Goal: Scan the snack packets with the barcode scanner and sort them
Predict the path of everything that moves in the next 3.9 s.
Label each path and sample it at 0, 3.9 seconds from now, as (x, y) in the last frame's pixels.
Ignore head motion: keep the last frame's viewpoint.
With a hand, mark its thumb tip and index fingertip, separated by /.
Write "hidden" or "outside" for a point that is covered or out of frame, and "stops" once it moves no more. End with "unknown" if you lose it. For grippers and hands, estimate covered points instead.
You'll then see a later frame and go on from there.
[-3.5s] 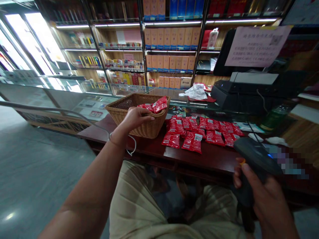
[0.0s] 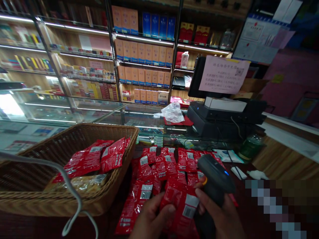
black handheld barcode scanner: (214, 185) (205, 206)
red snack packet: (180, 207) (73, 154)
left hand: (176, 208)/(180, 201) (171, 226)/(170, 193)
right hand: (198, 188)/(198, 186) (198, 212)/(200, 215)

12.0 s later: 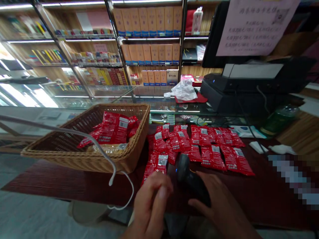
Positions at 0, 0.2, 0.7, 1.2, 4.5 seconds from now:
black handheld barcode scanner: (189, 178) (186, 175) (225, 159) (222, 158) (214, 172)
red snack packet: (156, 169) (156, 169) (156, 169) (156, 169) (180, 194)
red snack packet: (180, 141) (180, 141) (180, 151) (190, 189) (121, 135)
left hand: (170, 175)/(171, 165) (172, 144)/(169, 134) (179, 150)/(175, 141) (185, 179)/(190, 173) (174, 198)/(171, 164)
right hand: (197, 197)/(197, 174) (196, 190)/(193, 175) (212, 171)/(213, 171) (203, 171)/(207, 168) (202, 182)/(203, 181)

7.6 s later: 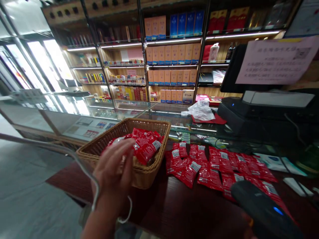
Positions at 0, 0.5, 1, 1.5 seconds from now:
red snack packet: (174, 161) (177, 158) (198, 185) (216, 215)
left hand: (133, 155)/(138, 144) (182, 164)/(180, 153) (185, 184)/(187, 171) (208, 221)/(199, 178)

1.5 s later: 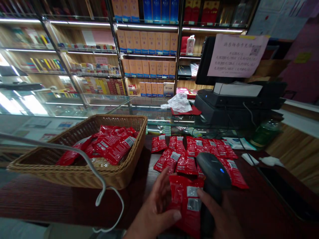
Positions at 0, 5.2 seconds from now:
red snack packet: (186, 203) (78, 144)
red snack packet: (168, 161) (172, 175)
left hand: (179, 212)/(173, 171) (163, 169)/(162, 174)
right hand: (203, 207)/(199, 193) (206, 189)/(205, 188)

